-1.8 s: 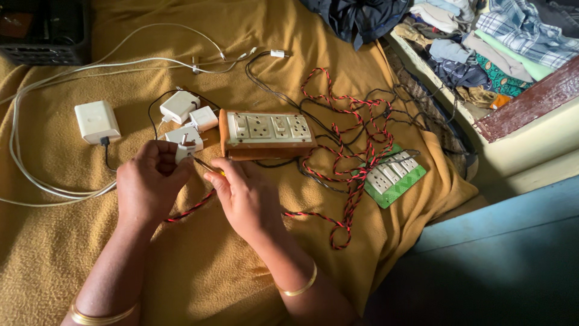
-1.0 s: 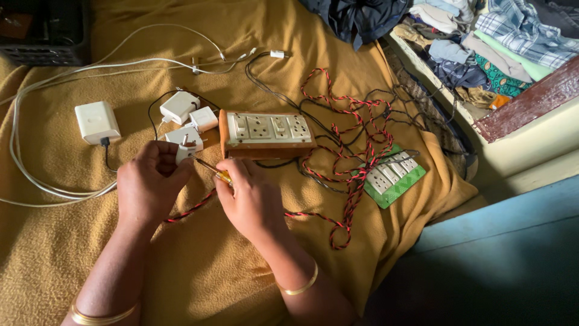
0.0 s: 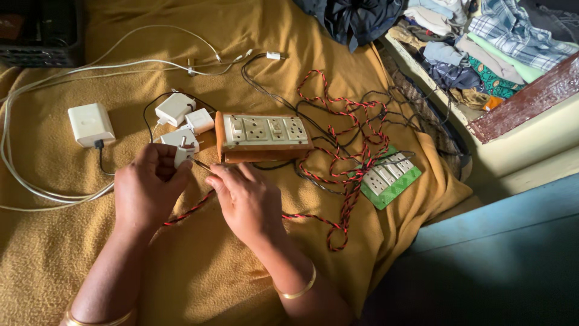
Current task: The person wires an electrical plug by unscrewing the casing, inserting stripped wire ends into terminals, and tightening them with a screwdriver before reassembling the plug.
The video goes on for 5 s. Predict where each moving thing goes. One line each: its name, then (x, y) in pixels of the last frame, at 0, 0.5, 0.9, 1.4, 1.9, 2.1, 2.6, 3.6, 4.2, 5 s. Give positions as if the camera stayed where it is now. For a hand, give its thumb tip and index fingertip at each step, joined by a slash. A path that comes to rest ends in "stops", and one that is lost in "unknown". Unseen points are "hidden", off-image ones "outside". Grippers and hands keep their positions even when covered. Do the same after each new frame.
yellow-handled screwdriver: (205, 168) (206, 170) (209, 172) (188, 165) (193, 176) (187, 170) (203, 180) (193, 172) (207, 176) (194, 171)
red and black twisted wire: (352, 174) (352, 177) (354, 166) (326, 172) (327, 171) (328, 172) (329, 171) (341, 164) (354, 161) (353, 171)
left hand: (188, 165)/(176, 158) (189, 166)/(176, 155) (185, 162)/(173, 154) (180, 156)/(180, 147) (185, 161)/(181, 153) (186, 164)/(181, 156) (183, 163)/(177, 157) (186, 165)/(176, 157) (185, 168)/(177, 155) (179, 156)/(180, 150)
right hand: (211, 178)/(215, 168) (212, 174)/(215, 171) (214, 182)/(211, 170) (199, 178)/(195, 166) (194, 185)/(191, 169) (196, 186)/(192, 170) (202, 187)/(196, 169) (199, 182)/(199, 170) (211, 171)/(205, 169) (203, 183)/(199, 167)

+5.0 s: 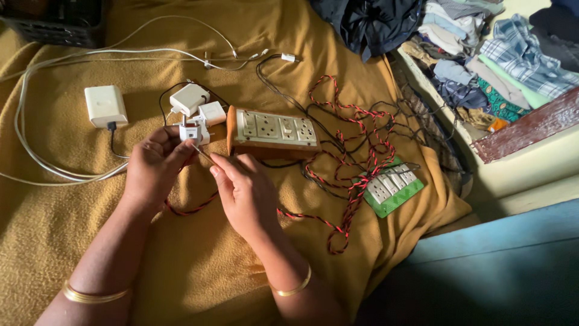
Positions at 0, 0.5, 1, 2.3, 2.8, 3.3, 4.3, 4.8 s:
white electrical plug: (190, 133) (196, 136) (200, 139) (205, 143) (205, 143) (142, 116) (60, 181) hidden
yellow-handled screwdriver: (208, 158) (207, 149) (223, 158) (218, 162) (222, 172) (206, 165) (236, 202) (231, 206)
red and black twisted wire: (357, 174) (356, 175) (356, 176) (361, 178) (361, 176) (353, 179) (340, 178) (343, 175)
left hand: (191, 142)/(192, 136) (197, 146)/(194, 137) (196, 150)/(191, 139) (201, 151)/(197, 140) (200, 149)/(199, 137) (145, 126)/(152, 115) (57, 186)/(71, 180) unknown
right hand: (215, 169)/(213, 153) (216, 168)/(212, 150) (219, 171)/(215, 151) (223, 167)/(217, 161) (227, 170)/(226, 170) (193, 172)/(200, 155) (228, 205)/(232, 190) (229, 213)/(232, 203)

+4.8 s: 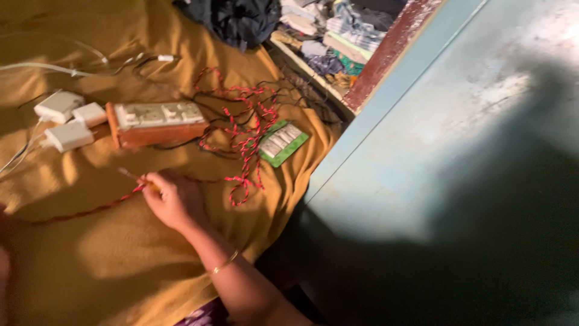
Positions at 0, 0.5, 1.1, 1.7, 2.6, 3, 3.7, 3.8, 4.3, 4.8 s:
yellow-handled screwdriver: (145, 183) (170, 169) (162, 184) (153, 223) (225, 219) (251, 216) (226, 236) (223, 239) (207, 251) (176, 307)
red and black twisted wire: (252, 145) (252, 141) (247, 145) (243, 145) (245, 155) (239, 161) (210, 196) (211, 197) (202, 209) (149, 241)
right hand: (145, 189)/(145, 180) (166, 174)/(166, 165) (161, 189)/(158, 181) (143, 234)/(145, 224) (216, 218)/(218, 212) (233, 212)/(234, 210) outside (168, 299)/(170, 295) (191, 255)/(198, 233) (157, 321)/(150, 302)

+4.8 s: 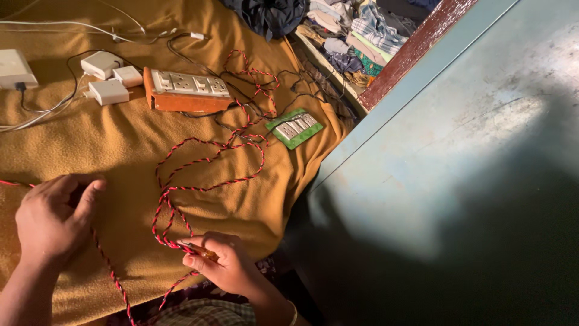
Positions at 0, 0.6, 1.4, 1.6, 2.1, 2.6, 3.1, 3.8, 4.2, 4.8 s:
yellow-handled screwdriver: (201, 252) hidden hidden (235, 211) (272, 207) hidden hidden (305, 231) hidden hidden
red and black twisted wire: (181, 195) (204, 189) (199, 181) (194, 196) (274, 185) (223, 224) (189, 242) (119, 250) (130, 276) (159, 307)
left hand: (100, 184)/(90, 188) (198, 236)/(168, 182) (174, 223)/(159, 202) (165, 223)/(162, 212) (204, 272)/(210, 256) (171, 248)/(193, 242) (153, 248)/(161, 223) (93, 258)/(91, 238) (106, 288)/(115, 273) (87, 266)/(110, 281)
right hand: (185, 259)/(180, 244) (175, 322)/(165, 316) (167, 279)/(164, 278) (224, 207)/(218, 202) (281, 179)/(274, 166) (199, 299)/(189, 296) (216, 237)/(211, 199) (332, 197)/(320, 193) (235, 271)/(234, 294) outside

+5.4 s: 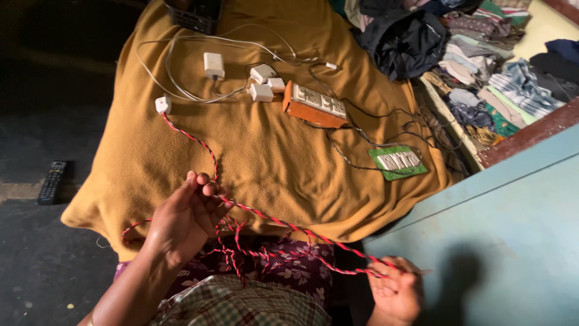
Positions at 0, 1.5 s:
yellow-handled screwdriver: (412, 273) (285, 210)
left hand: (190, 175)/(199, 185) (225, 205)/(236, 206)
right hand: (414, 279)/(390, 261) (264, 201)/(265, 183)

